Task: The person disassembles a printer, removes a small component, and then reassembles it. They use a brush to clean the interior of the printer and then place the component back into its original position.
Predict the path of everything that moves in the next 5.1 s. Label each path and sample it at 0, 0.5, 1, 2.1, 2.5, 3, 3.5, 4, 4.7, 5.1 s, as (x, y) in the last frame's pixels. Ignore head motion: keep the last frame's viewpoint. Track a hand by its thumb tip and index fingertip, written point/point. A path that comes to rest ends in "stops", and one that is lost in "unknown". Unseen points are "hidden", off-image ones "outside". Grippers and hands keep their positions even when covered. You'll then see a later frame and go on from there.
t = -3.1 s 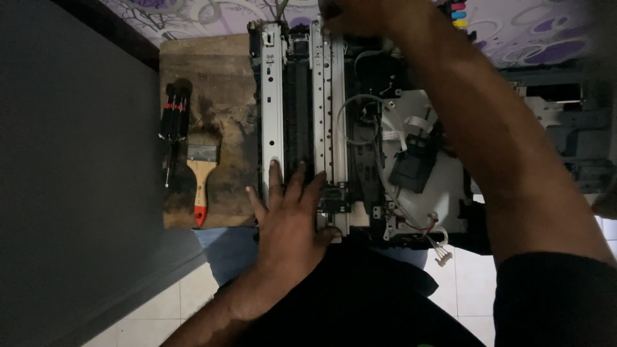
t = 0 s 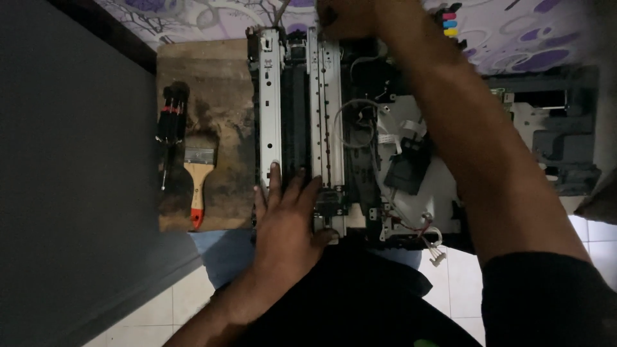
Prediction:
left hand: (329, 234)/(318, 178) (330, 235)/(319, 177) (332, 238)/(322, 179) (264, 180)/(263, 156) (284, 172)/(269, 154) (253, 166)/(255, 151) (236, 183)/(253, 162) (248, 171)/(256, 156) (249, 178)/(261, 167) (234, 180)/(240, 170)

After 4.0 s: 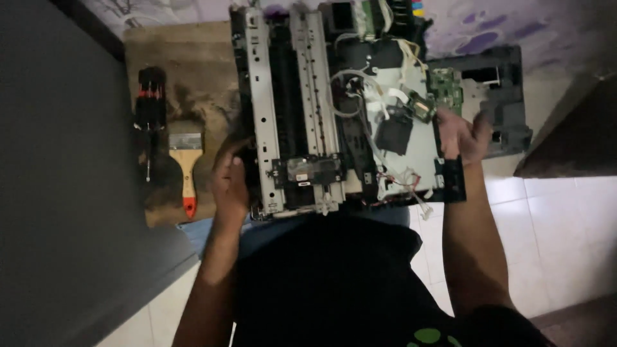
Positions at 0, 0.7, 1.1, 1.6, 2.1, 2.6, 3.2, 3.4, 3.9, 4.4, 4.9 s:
wooden paintbrush with red tip: (186, 162) (186, 162) (186, 162) (186, 162) (192, 161) (262, 159) (304, 100) (277, 117) (275, 75) (282, 115) (335, 86)
left hand: (239, 150)/(245, 136) (243, 156)/(253, 144) (231, 155)/(236, 146) (177, 160)/(155, 145) (200, 167)/(158, 145) (276, 182)/(253, 150) (248, 170)/(254, 166) (209, 152)/(202, 130) (221, 148)/(224, 131) (226, 148)/(228, 132) (230, 147)/(231, 132)
right hand: (467, 113)/(419, 115) (473, 109)/(453, 152) (476, 107)/(450, 127) (418, 175)/(419, 133) (397, 196)/(394, 158) (351, 211)/(318, 208) (288, 112)/(298, 130) (266, 129)/(263, 133) (265, 90)/(260, 91) (270, 130)/(272, 127) (325, 98)/(320, 101)

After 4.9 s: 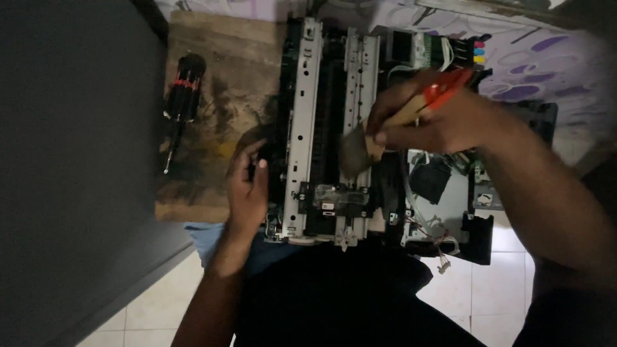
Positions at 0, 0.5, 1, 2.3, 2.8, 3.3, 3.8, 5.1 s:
wooden paintbrush with red tip: (393, 127) (389, 107) (394, 63) (413, 42) (413, 53) (398, 85) (391, 75) (344, 75)
right hand: (379, 138)/(373, 139) (383, 117)/(375, 117) (383, 67)/(379, 72) (400, 53)/(395, 65) (391, 67)/(389, 71) (383, 102)/(378, 105) (380, 91)/(368, 88) (339, 88)/(329, 88)

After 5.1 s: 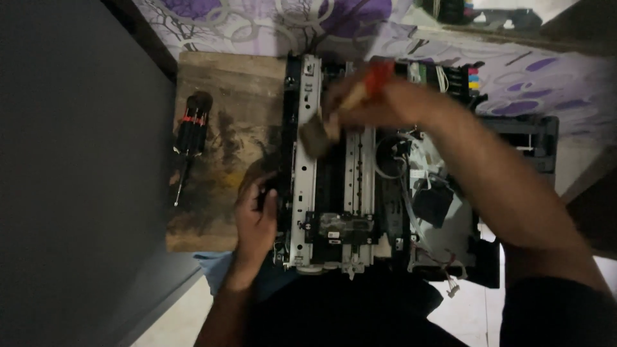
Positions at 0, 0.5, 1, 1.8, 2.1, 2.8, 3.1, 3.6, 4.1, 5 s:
wooden paintbrush with red tip: (341, 112) (353, 52) (405, 196) (238, 189) (233, 184) (245, 181) stops
small green circuit board with ribbon cable: hidden hidden hidden (482, 187) (470, 186) (474, 146) (450, 140) (447, 157) (452, 157) (452, 157)
small black plastic cover: (433, 204) (433, 204) (433, 204) (433, 204) (433, 204) (433, 204) (433, 204) (433, 204) (438, 207) (441, 219)
left hand: (274, 189)/(277, 174) (273, 188)/(276, 174) (238, 198)/(235, 187) (247, 212)/(222, 181) (245, 200)/(223, 174) (252, 198)/(223, 176) (249, 191)/(220, 171) (250, 191)/(224, 175) (246, 187)/(221, 177) (243, 194)/(226, 175)
right hand: (338, 120)/(328, 120) (344, 55)/(342, 60) (411, 231)/(395, 198) (483, 190)/(495, 150) (465, 204)/(471, 168) (467, 159)/(478, 125) (448, 154)/(451, 120) (445, 173)/(448, 141) (458, 225)/(435, 187) (466, 185)/(474, 156)

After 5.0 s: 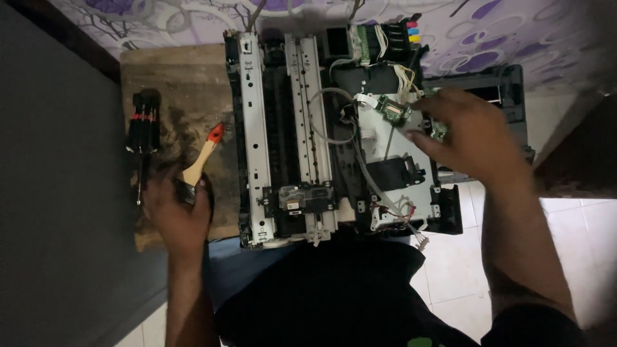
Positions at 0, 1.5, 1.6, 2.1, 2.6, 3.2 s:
small green circuit board with ribbon cable: (393, 111) (344, 138) (338, 139) (308, 143) (284, 152) (305, 159)
left hand: (199, 182)/(178, 165) (288, 211)/(270, 159) (317, 212)/(298, 152) (321, 195)/(296, 147) (320, 184)/(287, 124) (328, 193)/(294, 125)
right hand: (408, 136)/(414, 106) (361, 133)/(350, 125) (340, 158)/(328, 156) (323, 168)/(306, 166) (324, 191)/(304, 155) (319, 191)/(308, 153)

